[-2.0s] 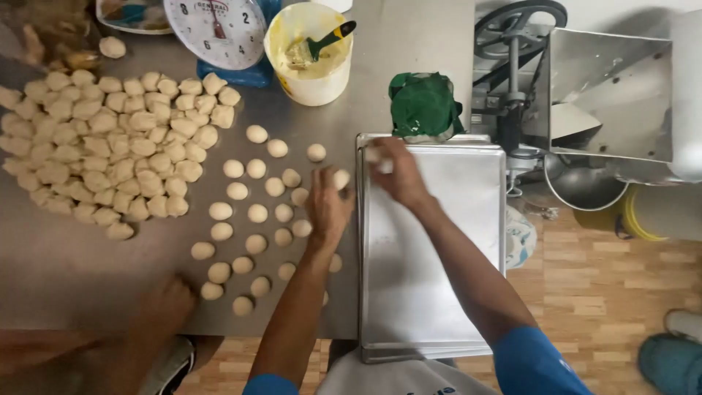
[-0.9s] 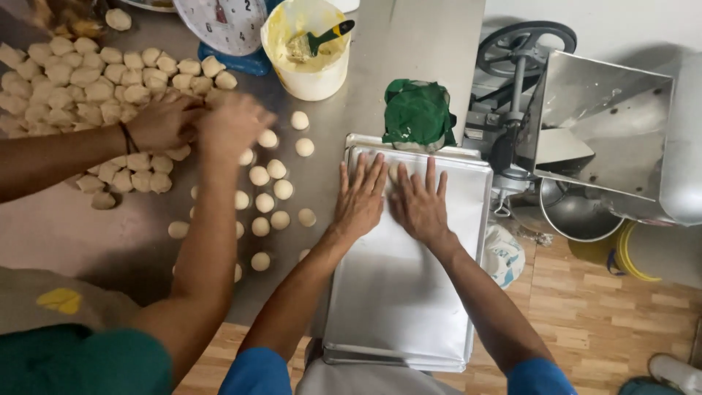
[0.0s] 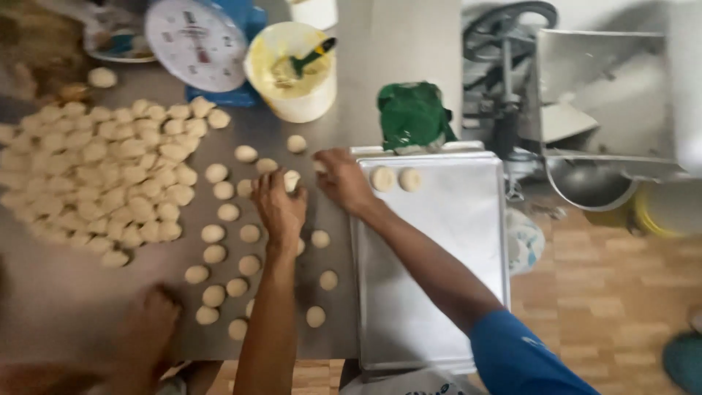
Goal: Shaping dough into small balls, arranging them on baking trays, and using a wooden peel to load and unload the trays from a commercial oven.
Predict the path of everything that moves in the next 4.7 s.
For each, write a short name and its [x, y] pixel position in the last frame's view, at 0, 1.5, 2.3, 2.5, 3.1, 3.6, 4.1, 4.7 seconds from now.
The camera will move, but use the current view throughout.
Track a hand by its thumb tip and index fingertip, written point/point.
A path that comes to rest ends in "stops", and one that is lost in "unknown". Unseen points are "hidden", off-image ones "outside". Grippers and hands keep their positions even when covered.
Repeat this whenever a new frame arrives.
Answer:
small dough ball: [291, 179] [442, 181] stops
small dough ball: [320, 167] [468, 183] stops
small dough ball: hidden [275, 231] [374, 198] [373, 205] stops
small dough ball: hidden [321, 241] [404, 206] [406, 210] [406, 207] [400, 208] stops
small dough ball: hidden hidden hidden hidden hidden [272, 232] [447, 209] [443, 204]
left hand: [297, 189]/[284, 171] [299, 257]/[294, 245] [391, 223]/[394, 207] [394, 241]/[400, 207] [391, 254]/[390, 227] [282, 239]/[269, 226] [456, 228]/[463, 213] [471, 243]/[475, 213]
right hand: [319, 176]/[312, 156] [334, 256]/[319, 235] [405, 220]/[412, 204] [416, 233]/[418, 204] [416, 238]/[414, 211] [278, 234]/[272, 224] [478, 224]/[489, 206] [492, 240]/[488, 211]

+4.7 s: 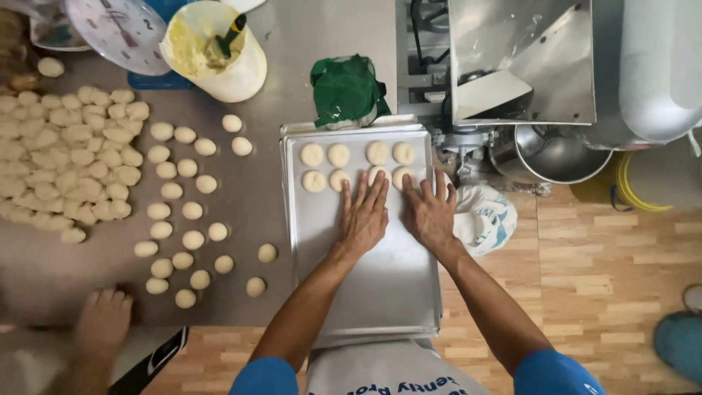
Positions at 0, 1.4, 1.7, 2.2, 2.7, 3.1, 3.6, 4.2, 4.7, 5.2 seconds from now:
small dough ball: [224, 264] [224, 264] [224, 264] [224, 264] [207, 269] [293, 225] [372, 204] stops
small dough ball: [267, 253] [267, 253] [267, 253] [267, 253] [316, 232] [360, 214] [401, 209] [396, 205] [389, 216] [389, 216]
small dough ball: [200, 280] [200, 280] [200, 280] [200, 280] [200, 280] [200, 280] [200, 280] [200, 280] [255, 295] [314, 312]
small dough ball: [256, 286] [256, 286] [256, 286] [256, 286] [256, 286] [256, 286] [256, 286] [256, 286] [297, 300] [342, 315]
left hand: [384, 210]/[387, 180] [290, 227]/[282, 208] [303, 236]/[287, 207] [308, 248]/[305, 218] [219, 283]/[214, 262] [282, 240]/[273, 225] [377, 229]/[380, 202] [357, 248]/[366, 229] [183, 302]/[169, 288] [295, 342]/[294, 328]
right hand: [410, 207]/[404, 178] [318, 219]/[330, 206] [315, 231]/[338, 198] [339, 238]/[328, 211] [224, 269]/[226, 260] [345, 236]/[354, 214] [390, 226]/[408, 196] [397, 221]/[400, 198] [214, 311]/[227, 301] [323, 340]/[326, 316]

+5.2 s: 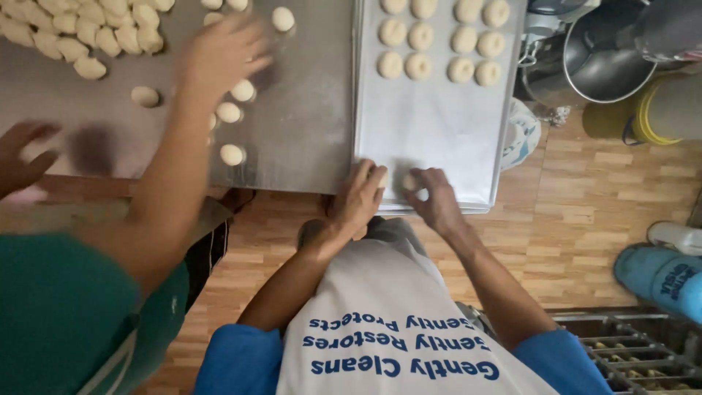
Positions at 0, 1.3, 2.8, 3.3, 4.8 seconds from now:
small dough ball: [231, 155] [231, 155] [387, 159] stops
small dough ball: hidden [244, 93] [415, 162] [413, 166] [407, 161]
small dough ball: [197, 136] [197, 136] [197, 136] [197, 136] [384, 129]
small dough ball: [228, 112] [228, 112] [228, 112] [228, 112] [409, 132]
left hand: [382, 190]/[386, 172] [378, 191]/[366, 161] [397, 182]/[398, 151] [397, 193]/[391, 164] [388, 142]/[394, 104]
right hand: [406, 194]/[411, 170] [423, 190]/[428, 161] [416, 183]/[418, 151] [432, 164]/[438, 148] [405, 145]/[416, 115]

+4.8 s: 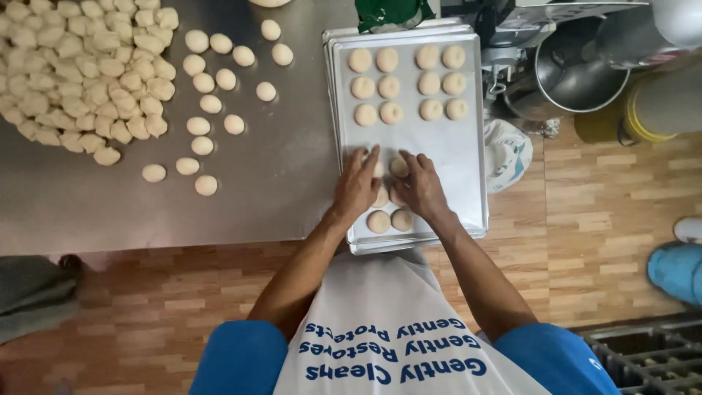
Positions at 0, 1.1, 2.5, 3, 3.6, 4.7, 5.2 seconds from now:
small dough ball: [206, 184] [206, 185] [445, 219] stops
small dough ball: [202, 145] [190, 145] [471, 215] [468, 215] stops
small dough ball: [188, 166] [188, 166] [188, 166] [188, 166] [195, 166] [444, 196] [439, 194]
small dough ball: [234, 124] [234, 124] [234, 124] [234, 124] [238, 123] [467, 193] [461, 190]
left hand: [378, 180]/[378, 146] [211, 191]/[185, 171] [466, 235]/[468, 206] [464, 248]/[466, 218] [197, 176]/[172, 152] [459, 214]/[458, 184] [460, 226]/[454, 192]
right hand: [395, 181]/[401, 152] [184, 154]/[168, 142] [476, 238]/[476, 212] [486, 229]/[486, 210] [233, 150]/[214, 125] [483, 209]/[485, 183] [469, 209]/[467, 190]

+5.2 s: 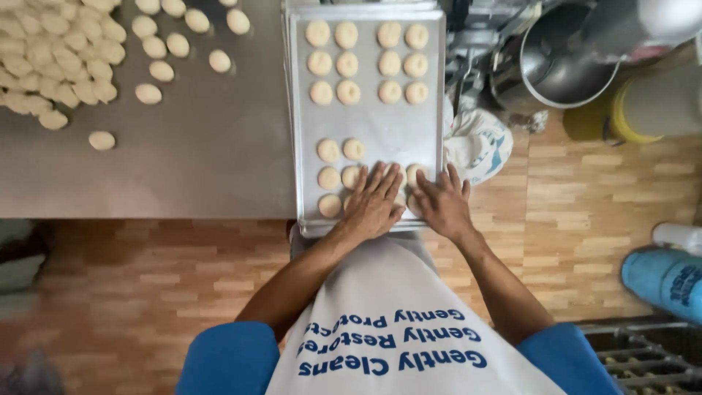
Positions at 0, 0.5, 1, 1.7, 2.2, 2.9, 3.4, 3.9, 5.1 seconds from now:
small dough ball: [148, 93] [148, 93] [174, 87] [396, 146] [390, 148] stops
small dough ball: [219, 60] [219, 60] [278, 85] [417, 145] [428, 146] hidden hidden [444, 151] [405, 141]
left hand: [404, 210]/[400, 175] [132, 125]/[94, 104] [168, 87]/[142, 71] [400, 164]/[401, 124] [403, 169]/[403, 155] [280, 204]/[280, 198] [286, 210]/[281, 203] [266, 199]/[263, 189] [263, 200]/[268, 196]
right hand: [416, 194]/[416, 175] [217, 106]/[204, 68] [261, 95]/[259, 70] [420, 161]/[423, 125] [450, 149]/[442, 138] [501, 208]/[500, 204] [444, 153]/[442, 149] [447, 151]/[452, 152] [417, 132]/[418, 124]

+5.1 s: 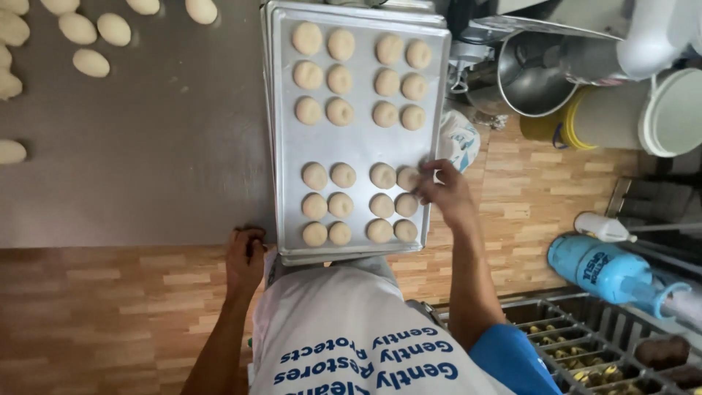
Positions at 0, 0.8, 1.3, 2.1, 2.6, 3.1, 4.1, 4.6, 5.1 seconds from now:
metal baking tray: [355, 137] [348, 142] [410, 181] [523, 277] [473, 298] [487, 314] hidden hidden hidden
small dough ball: [408, 178] [455, 304] [455, 304] [455, 304] [455, 304] [455, 304] hidden hidden hidden
left hand: [255, 240]/[259, 234] [285, 229]/[278, 228] unknown
right hand: [428, 180]/[428, 168] [435, 232]/[435, 231] [492, 277]/[480, 262] [525, 352]/[523, 343] [441, 317]/[436, 306] [473, 326]/[471, 315] [422, 353]/[420, 349] unknown

